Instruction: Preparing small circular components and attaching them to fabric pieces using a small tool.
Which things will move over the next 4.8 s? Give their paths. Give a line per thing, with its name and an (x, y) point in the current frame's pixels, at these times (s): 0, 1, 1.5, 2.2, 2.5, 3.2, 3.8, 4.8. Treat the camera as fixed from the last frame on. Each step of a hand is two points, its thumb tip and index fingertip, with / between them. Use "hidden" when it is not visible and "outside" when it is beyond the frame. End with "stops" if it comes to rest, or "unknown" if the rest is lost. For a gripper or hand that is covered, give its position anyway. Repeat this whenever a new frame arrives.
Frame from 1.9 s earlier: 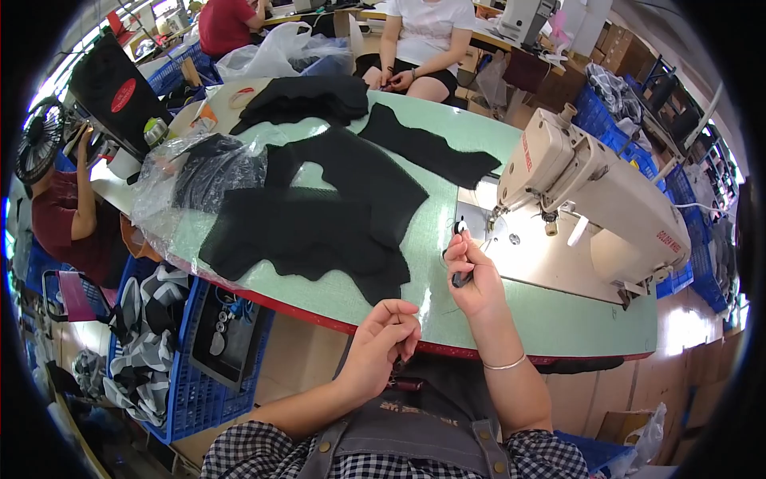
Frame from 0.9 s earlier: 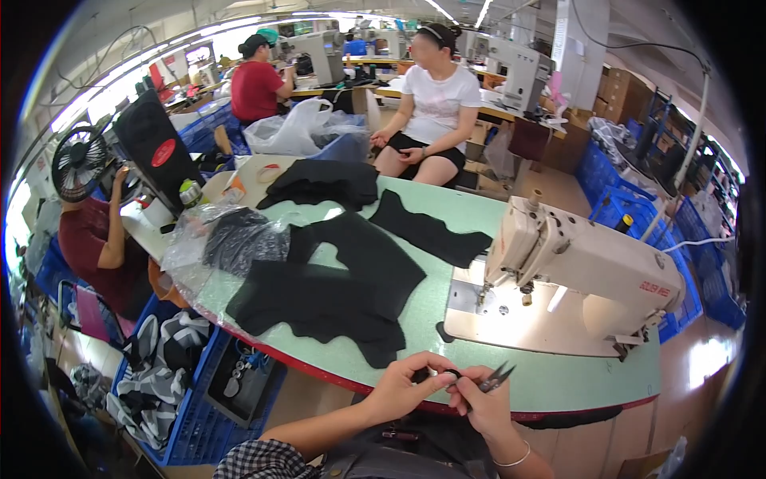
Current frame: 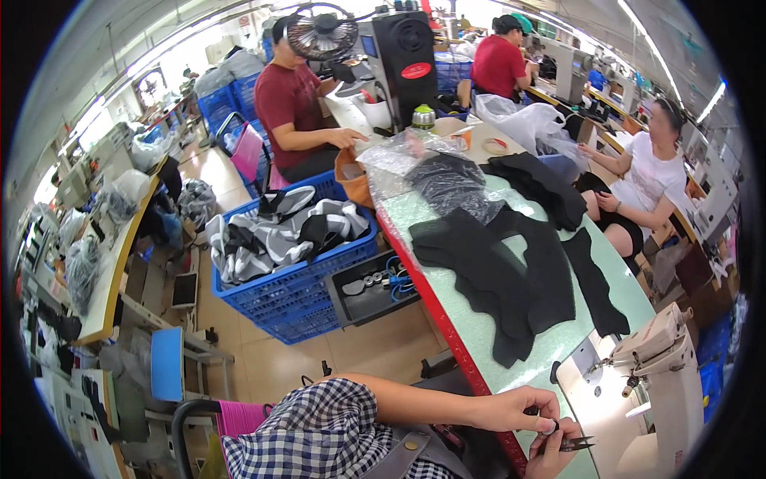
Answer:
black thread snips: (573, 444) (581, 407) (584, 419) (593, 423) (592, 423) (592, 406) (442, 213) (379, 166)
printed white paper slip: hidden (378, 160) (387, 157) (393, 162) (392, 162) (392, 158) (397, 165) (394, 155)
metal bobbin with black thread: (552, 426) (555, 408) (557, 399) stops
left hand: (553, 426)/(551, 425) (382, 167)/(382, 168) (370, 150)/(363, 152) (374, 161)/(365, 157) (369, 155)/(362, 154) (371, 152)/(373, 146) (373, 162)/(389, 152) (383, 145)/(384, 143)
right hand: (562, 426)/(552, 432) (559, 399)/(555, 402) (572, 410)/(568, 415) (584, 421)/(592, 417) (587, 420)/(597, 410) (591, 400)/(599, 384) (440, 211)/(435, 200) (383, 156)/(369, 159)

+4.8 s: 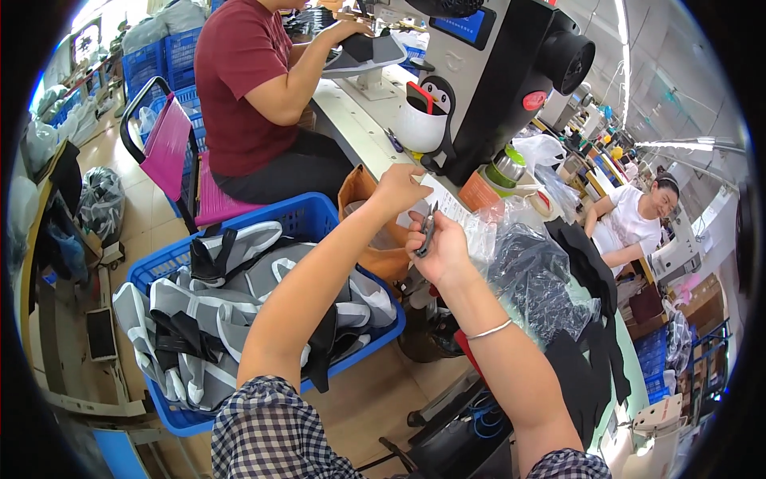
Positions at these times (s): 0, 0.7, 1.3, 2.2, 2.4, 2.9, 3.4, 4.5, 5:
black thread snips: (427, 230) (421, 223) (432, 211) (438, 216) (445, 227) (540, 458) (594, 463) outside outside
small white paper piece: hidden hidden hidden (420, 203) (424, 207) (506, 450) outside outside outside
printed white paper slip: (457, 218) (453, 218) (460, 217) (478, 241) stops
metal bobbin with black thread: (594, 458) (594, 458) (594, 458) (594, 458) (594, 458) (594, 458) (591, 458) outside outside
left hand: (427, 188)/(421, 180) (428, 191)/(421, 193) (430, 191)/(423, 196) (434, 188)/(427, 192) (430, 210)/(423, 215) (506, 450)/(499, 447) outside outside outside
right hand: (435, 212)/(409, 213) (433, 211)/(409, 210) (439, 201)/(424, 204) (444, 195)/(431, 199) (459, 206)/(441, 218) (533, 458)/(534, 451) (589, 464)/(597, 455) outside outside

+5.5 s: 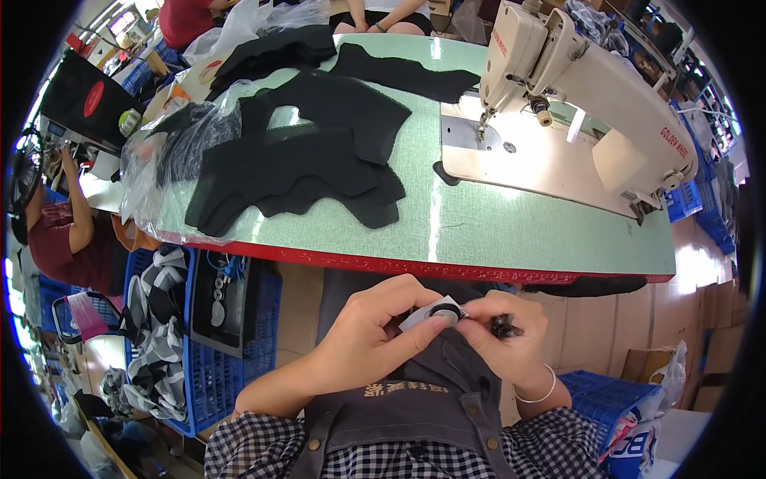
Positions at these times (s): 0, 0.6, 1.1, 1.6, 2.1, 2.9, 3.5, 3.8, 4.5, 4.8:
black thread snips: (503, 326) (503, 320) (528, 329) (513, 330) (512, 310) (535, 202) (236, 300) (235, 293) (182, 247) (110, 223)
small white paper piece: (427, 315) (442, 319) (445, 319) (435, 329) (467, 301) (309, 346) (236, 381) (230, 362) (211, 336) (209, 331)
metal bobbin with black thread: (445, 314) (451, 311) (454, 322) (453, 327) (471, 291) (476, 216) stops
metal bobbin with holes: hidden hidden hidden hidden hidden (197, 304) hidden hidden (178, 274) (112, 257)
shiny metal bobbin with holes: hidden hidden hidden hidden hidden (197, 293) hidden hidden hidden (219, 155)
left hand: (444, 326)/(448, 308) (438, 322)/(448, 309) (445, 337)/(454, 313) (444, 339)/(452, 319) (465, 304)/(467, 283) (306, 341)/(315, 339) (233, 374)/(243, 373) (224, 359)/(233, 358) (203, 331)/(212, 331) (200, 327)/(211, 326)
right hand: (456, 327)/(462, 304) (513, 320)/(494, 289) (471, 347)/(497, 293) (457, 345)/(466, 306) (473, 301)/(486, 272) (506, 196)/(512, 172) (241, 295)/(233, 291) (241, 296)/(231, 288) (184, 279)/(177, 262) (121, 255)/(125, 225)

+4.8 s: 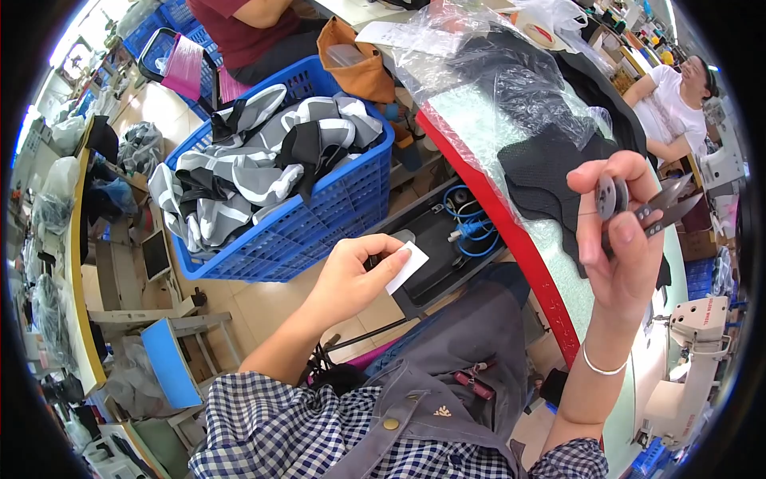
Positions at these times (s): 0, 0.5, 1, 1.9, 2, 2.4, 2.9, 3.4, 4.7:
black thread snips: (662, 207) (732, 247) (508, 383) (528, 372) (498, 369) (499, 368) (502, 377) (505, 373) (514, 364)
small white paper piece: (407, 266) (413, 270) (467, 346) (468, 336) (475, 340) (484, 349) (482, 365) (483, 364) (487, 357)
metal bobbin with holes: (606, 196) (708, 256) (479, 348) (469, 327) (472, 333) (480, 354) (482, 372) (486, 369) (496, 359)
shiny metal bobbin with holes: (619, 195) (447, 263) stops
left hand: (406, 255)/(408, 259) (414, 259)/(417, 262) (471, 335)/(479, 331) (473, 333)/(476, 329) (473, 338)/(481, 333) (481, 362)/(490, 346) (484, 378)/(493, 360) (486, 377)/(495, 359) (495, 368)/(501, 353)

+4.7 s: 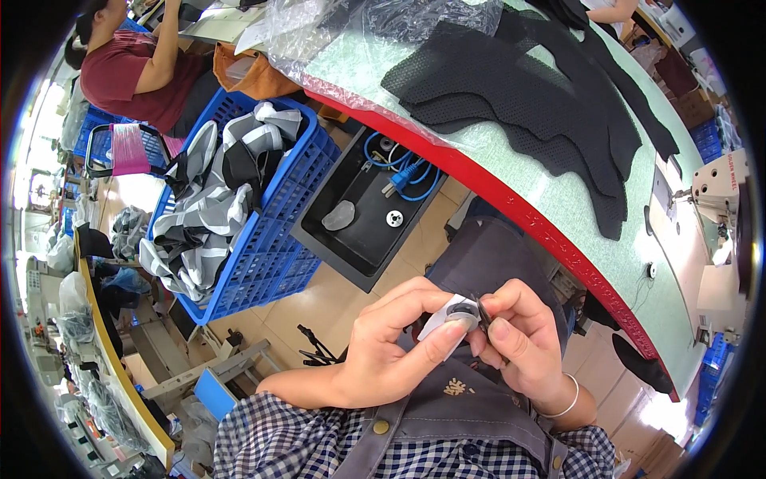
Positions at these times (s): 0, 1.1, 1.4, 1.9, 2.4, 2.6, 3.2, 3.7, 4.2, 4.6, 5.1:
black thread snips: (485, 317) (490, 332) (489, 331) (497, 335) (501, 340) (502, 342) (505, 341) (519, 338) (519, 321) (516, 313) (528, 302)
small white paper piece: (445, 316) (437, 332) (432, 335) (433, 344) hidden hidden hidden hidden (430, 332) (438, 322) (448, 309)
metal bobbin with holes: (462, 315) (462, 331) (462, 334) (462, 343) (461, 348) (458, 351) (462, 350) (461, 351) (460, 333) (462, 323) (472, 314)
left hand: (459, 328)/(464, 307) (449, 345)/(455, 323) (448, 347)/(456, 324) (444, 357)/(458, 333) (445, 362)/(455, 336) (443, 361)/(453, 336) (448, 362)/(456, 334) (447, 366)/(455, 334) (442, 347)/(458, 323) (448, 338)/(460, 313) (466, 334)/(462, 316)
right hand: (501, 329)/(483, 314) (497, 339)/(488, 327) (498, 339)/(489, 327) (502, 343)/(495, 333) (502, 350)/(495, 336) (501, 351)/(496, 337) (505, 351)/(501, 339) (507, 358)/(506, 334) (476, 357)/(482, 335) (470, 347)/(481, 329) (479, 333)/(489, 319)

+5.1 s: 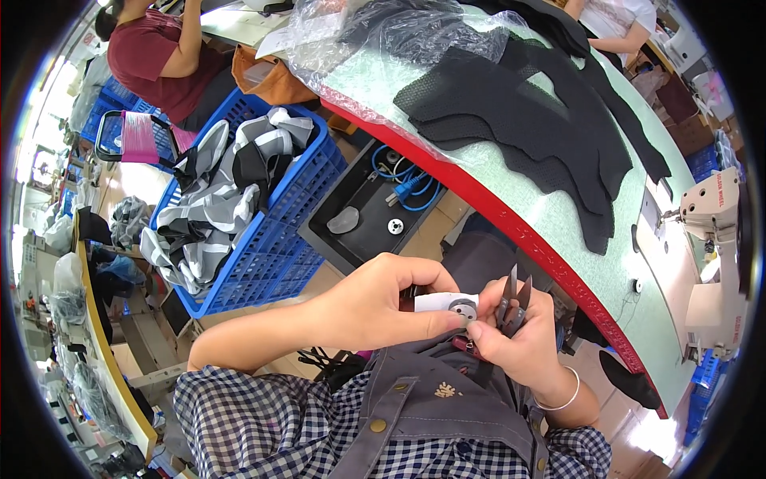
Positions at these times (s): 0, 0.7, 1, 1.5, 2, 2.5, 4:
black thread snips: (513, 303) (537, 293) (532, 310) (512, 314) (475, 314) (479, 322) (482, 312)
small white paper piece: (440, 305) (460, 294) (454, 296) (430, 283) (422, 274) (437, 287) (441, 292)
metal bobbin with holes: (462, 311) (486, 303) (478, 306) (450, 304) (445, 297) (459, 308) (464, 312)
left hand: (456, 328)/(452, 313) (463, 342)/(472, 286) (470, 327)/(472, 298) (444, 313)/(449, 290) (433, 305)/(443, 280) (450, 317)/(457, 295) (457, 319)/(461, 299)
right hand: (468, 329)/(477, 317) (490, 311)/(490, 301) (478, 320)/(487, 306) (506, 331)/(502, 288) (482, 331)/(471, 313) (492, 317)/(472, 304) (497, 315)/(483, 306)

